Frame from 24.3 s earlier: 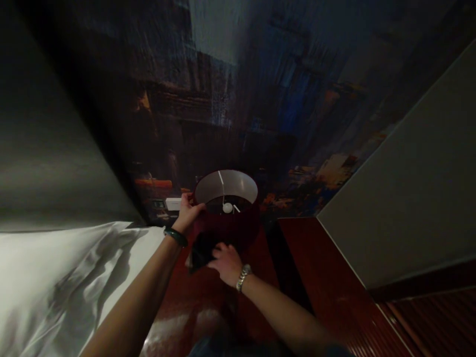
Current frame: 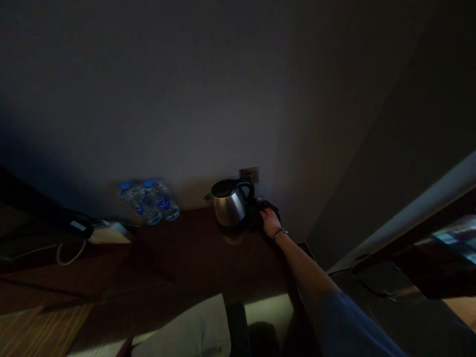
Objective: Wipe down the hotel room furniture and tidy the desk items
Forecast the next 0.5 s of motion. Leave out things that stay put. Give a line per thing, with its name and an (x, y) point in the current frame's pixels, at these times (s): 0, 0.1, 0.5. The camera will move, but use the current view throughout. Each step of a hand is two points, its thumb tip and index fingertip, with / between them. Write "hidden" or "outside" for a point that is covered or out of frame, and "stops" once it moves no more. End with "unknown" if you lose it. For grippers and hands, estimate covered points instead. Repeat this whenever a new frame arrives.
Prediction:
dark cleaning cloth: (260, 214) (266, 231) (264, 305)
right hand: (265, 219)/(260, 213) (272, 240)/(266, 233) (255, 318)/(254, 289)

